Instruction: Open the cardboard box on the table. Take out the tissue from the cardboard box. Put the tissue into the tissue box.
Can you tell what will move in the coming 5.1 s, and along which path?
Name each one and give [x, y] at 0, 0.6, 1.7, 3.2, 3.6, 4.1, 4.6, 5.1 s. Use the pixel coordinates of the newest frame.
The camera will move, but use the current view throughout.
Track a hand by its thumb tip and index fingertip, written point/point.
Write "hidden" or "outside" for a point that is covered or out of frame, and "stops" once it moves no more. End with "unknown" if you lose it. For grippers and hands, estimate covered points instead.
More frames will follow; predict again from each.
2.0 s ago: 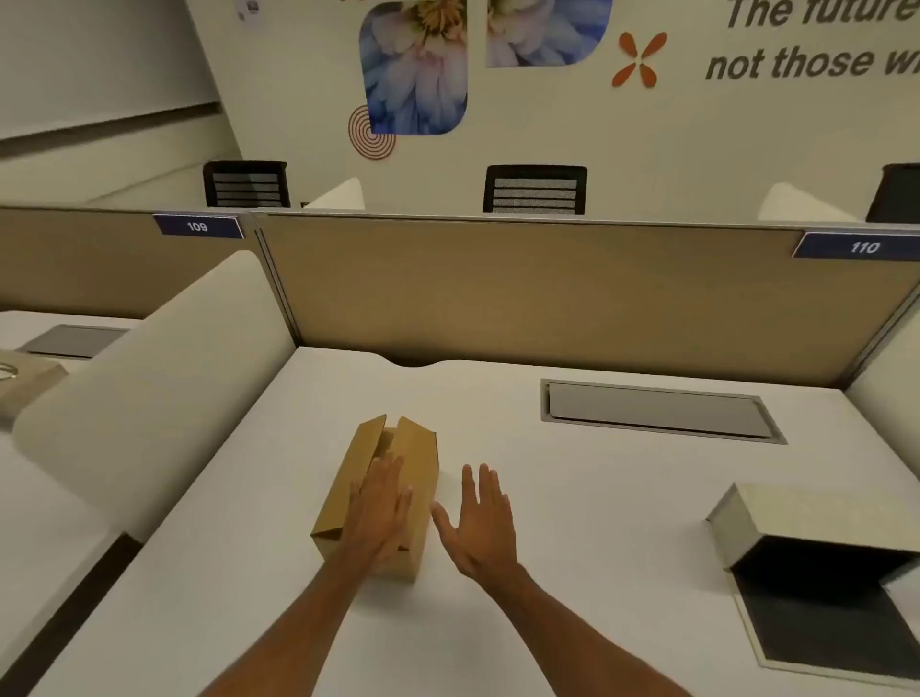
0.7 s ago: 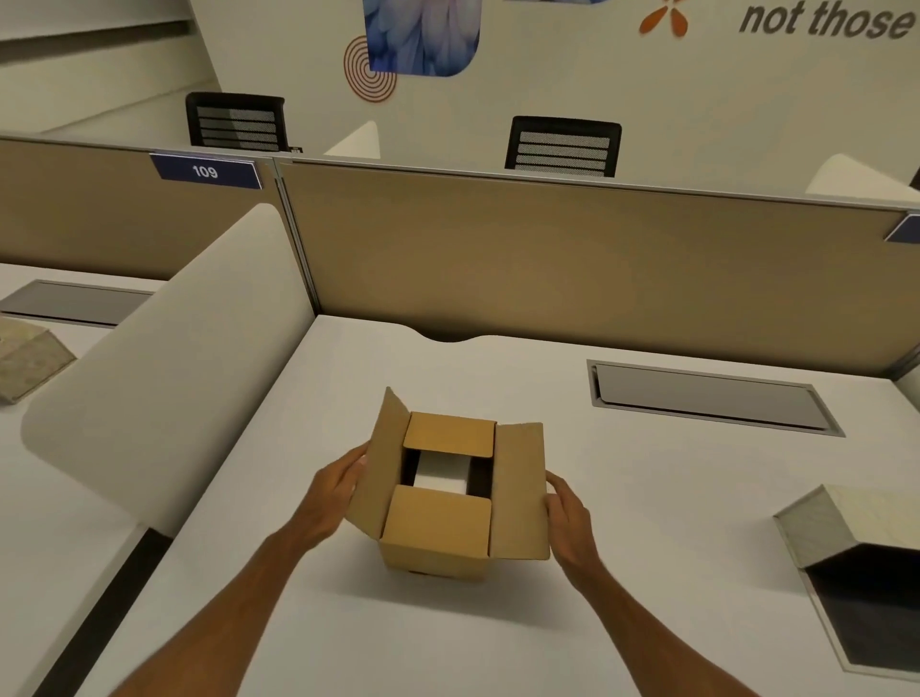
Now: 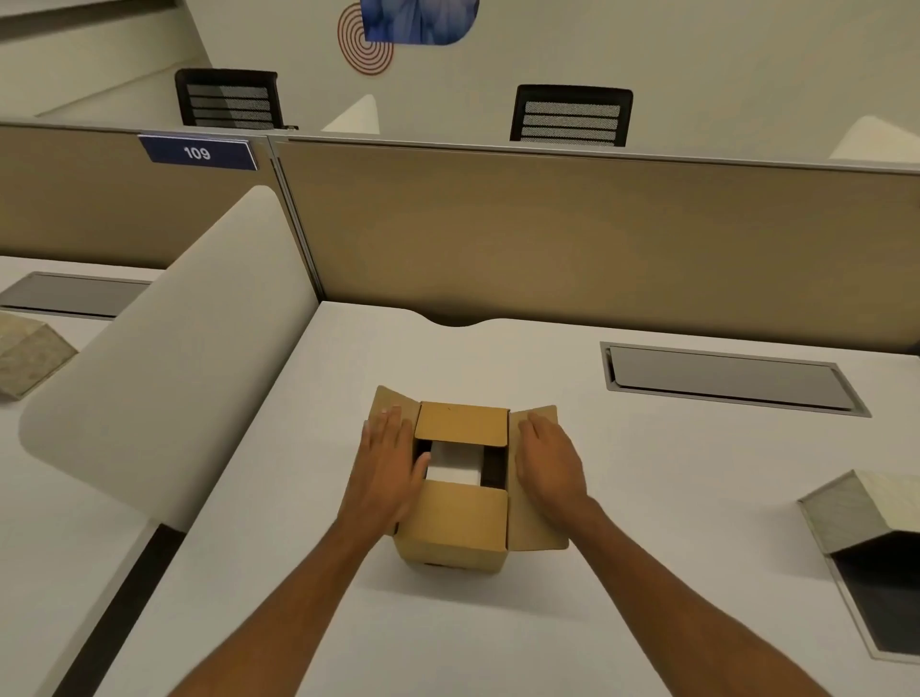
brown cardboard box: [459, 484] [460, 479] [462, 491] [464, 491] [465, 492] [445, 480] [429, 471] [429, 471]
stack of white tissues: [456, 466] [456, 466] [456, 466] [446, 482] [444, 465] [556, 453] [902, 499] outside
left hand: [419, 447]/[402, 413] [432, 477]/[408, 415] [433, 584]/[398, 462] [438, 586]/[403, 462] [439, 584]/[405, 464] [453, 480]/[451, 440] [769, 497]/[713, 487] [900, 568]/[811, 527]
right hand: [523, 437]/[527, 420] [507, 397]/[521, 386] [452, 465]/[479, 452] [432, 495]/[447, 494] [429, 471]/[456, 455] [535, 449]/[546, 427] [796, 481]/[775, 462] outside

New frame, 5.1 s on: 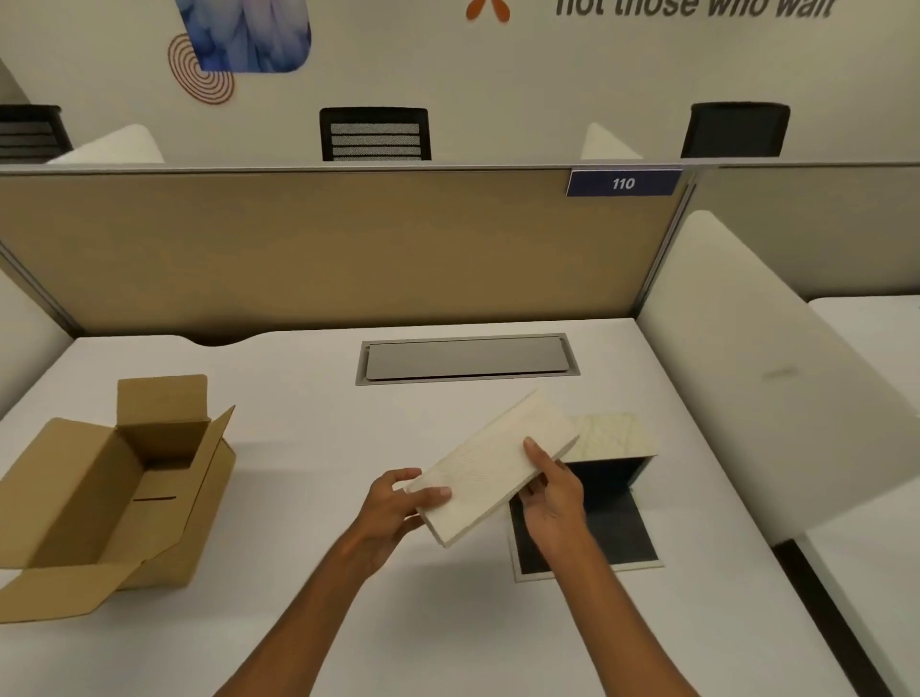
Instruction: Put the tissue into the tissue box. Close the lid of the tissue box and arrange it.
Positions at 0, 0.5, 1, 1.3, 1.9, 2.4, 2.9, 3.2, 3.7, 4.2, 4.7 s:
stack of white tissues: [492, 467] [565, 494] [601, 510] [600, 512] [596, 511] [597, 512] [602, 509] [603, 509] [602, 508] [608, 515] [608, 515]
cream patterned tissue box: [597, 489] [597, 489] [597, 489] [597, 489] [597, 489] [597, 489] [597, 489] [597, 489] [597, 489] [597, 489] [573, 477]
left hand: [448, 496]/[429, 476] [509, 509]/[494, 507] [552, 513]/[527, 513] [554, 513]/[516, 512] [541, 508]/[506, 508] [532, 510]/[507, 506] [528, 502]/[512, 506] [537, 498]/[512, 504] [532, 509]/[502, 504] [502, 480]/[499, 491] [501, 460]/[515, 468]
right hand: [523, 449]/[530, 444] [609, 490]/[608, 484] [636, 518]/[646, 517] [634, 519]/[642, 520] [630, 513]/[641, 513] [628, 491]/[646, 505] [659, 470]/[659, 499] [654, 469]/[652, 497] [650, 471]/[651, 500] [672, 457]/[665, 484] [659, 440]/[653, 459]

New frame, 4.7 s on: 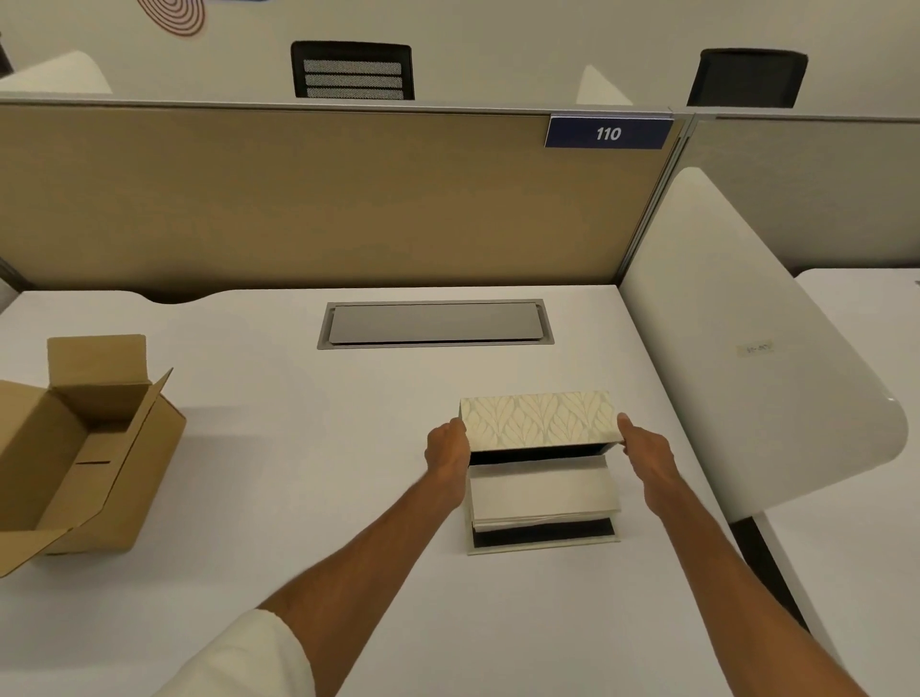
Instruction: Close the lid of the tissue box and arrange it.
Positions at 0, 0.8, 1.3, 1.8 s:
cream patterned tissue box: [539, 448] [544, 469] [543, 478] [545, 490]
left hand: [455, 432]/[466, 442] [474, 453]/[484, 521] [479, 477]/[500, 483] [462, 514]/[468, 525]
right hand: [622, 415]/[617, 434] [620, 429]/[613, 465] [603, 445]/[605, 478] [610, 498]/[615, 514]

